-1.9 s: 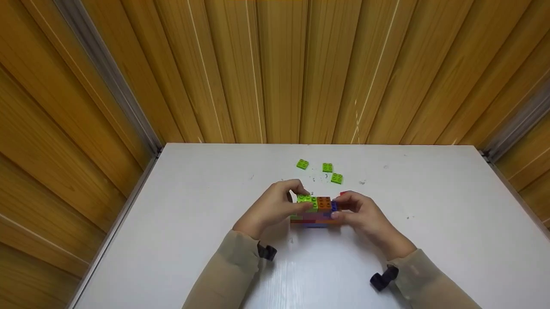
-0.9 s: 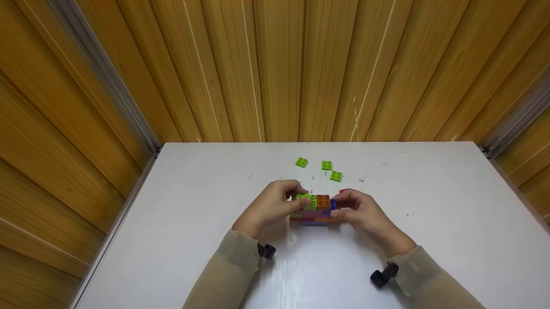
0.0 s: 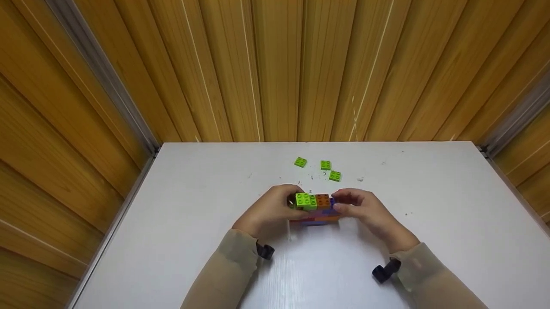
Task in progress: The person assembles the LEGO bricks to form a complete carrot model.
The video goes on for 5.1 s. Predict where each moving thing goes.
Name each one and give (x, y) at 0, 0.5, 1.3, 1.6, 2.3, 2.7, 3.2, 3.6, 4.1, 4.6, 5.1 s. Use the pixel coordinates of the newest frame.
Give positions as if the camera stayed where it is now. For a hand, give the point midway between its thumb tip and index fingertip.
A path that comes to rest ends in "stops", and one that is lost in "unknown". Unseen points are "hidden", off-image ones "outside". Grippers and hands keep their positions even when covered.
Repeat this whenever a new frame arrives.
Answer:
red square LEGO plate: (343, 192) (345, 194) (346, 197) (347, 191) (339, 188) (333, 193) (330, 197) stops
right hand: (339, 204) (354, 191) (350, 201) (350, 195) (342, 192) (336, 199) (333, 202) stops

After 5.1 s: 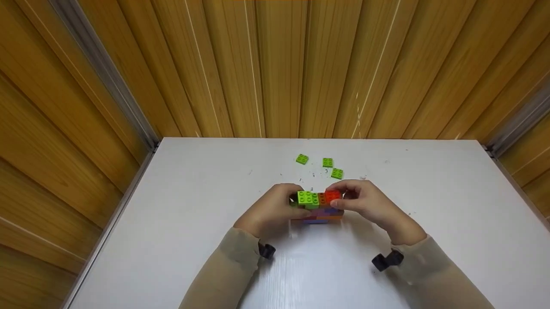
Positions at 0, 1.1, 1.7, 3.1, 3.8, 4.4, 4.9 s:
lime green square LEGO plate: (337, 173) (336, 173) (336, 176) (320, 188) (319, 196) stops
right hand: (334, 201) (342, 174) (340, 179) (326, 192) (323, 201) stops

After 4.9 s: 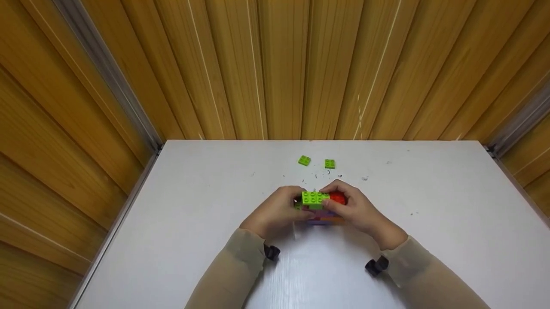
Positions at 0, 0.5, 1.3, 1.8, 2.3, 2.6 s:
left hand: (319, 213) (319, 214) (319, 214) (300, 175) (309, 161) (308, 164)
right hand: (326, 202) (326, 202) (340, 211) stops

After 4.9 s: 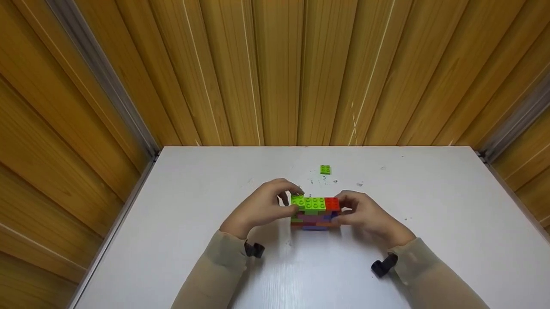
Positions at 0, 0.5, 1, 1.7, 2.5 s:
left hand: (305, 205) (308, 205) (309, 206) (309, 207) (311, 216)

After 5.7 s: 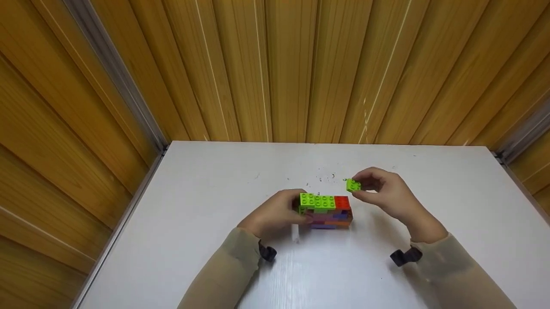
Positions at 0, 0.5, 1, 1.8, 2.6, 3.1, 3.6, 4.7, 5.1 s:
lime green square LEGO plate: (317, 201) (317, 201) (316, 202) (317, 201) (316, 202) (317, 202) (317, 202) (317, 196) (316, 184)
red square LEGO plate: (342, 202) (341, 202) (339, 203) (340, 202) (339, 203) (339, 202) (339, 203) (338, 196) (338, 184)
lime green square LEGO plate: (328, 202) (329, 202) (328, 202) (328, 201) (328, 202) (328, 202) (329, 202) (328, 196) (327, 184)
lime green square LEGO plate: (307, 199) (306, 199) (306, 199) (307, 199) (306, 199) (306, 198) (307, 199) (306, 193) (307, 181)
lime green square LEGO plate: (353, 185) (352, 198) (350, 201) (350, 199) (350, 200) (349, 200) (350, 201) (349, 194) (347, 181)
left hand: (318, 217) (318, 217) (318, 217) (317, 216) (317, 218) (318, 216) (318, 218) (309, 216) (310, 208)
right hand: (357, 191) (355, 202) (352, 206) (349, 203) (347, 205) (347, 205) (359, 195) (348, 213) (351, 207)

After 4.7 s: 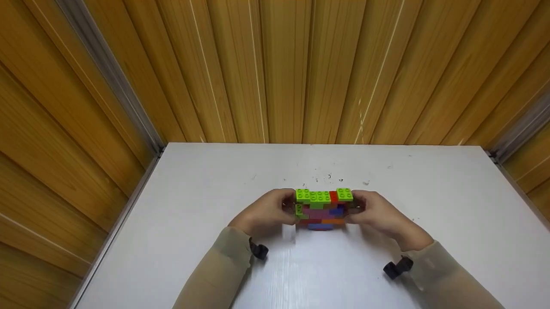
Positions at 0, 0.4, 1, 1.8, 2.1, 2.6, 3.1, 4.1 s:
multicolored LEGO carrot model: (322, 210) (322, 204) (323, 190) (323, 185) (323, 185) (319, 181) (318, 183) (318, 191)
lime green square LEGO plate: (313, 197) (312, 185) (313, 172) (313, 167) (313, 167) (309, 163) (308, 166) (308, 174)
red square LEGO plate: (334, 197) (334, 185) (335, 172) (335, 167) (334, 167) (330, 164) (328, 166) (328, 175)
lime green square LEGO plate: (324, 197) (323, 185) (324, 172) (323, 167) (323, 167) (319, 163) (317, 166) (318, 174)
lime green square LEGO plate: (302, 194) (303, 181) (305, 167) (304, 163) (304, 163) (301, 161) (300, 163) (301, 172)
lime green square LEGO plate: (345, 194) (343, 181) (343, 168) (340, 163) (339, 163) (335, 161) (334, 164) (333, 173)
left hand: (305, 216) (307, 209) (305, 194) (306, 192) (306, 192) (302, 188) (301, 191) (302, 198)
right hand: (344, 213) (347, 207) (349, 196) (350, 193) (350, 193) (346, 190) (345, 191) (345, 198)

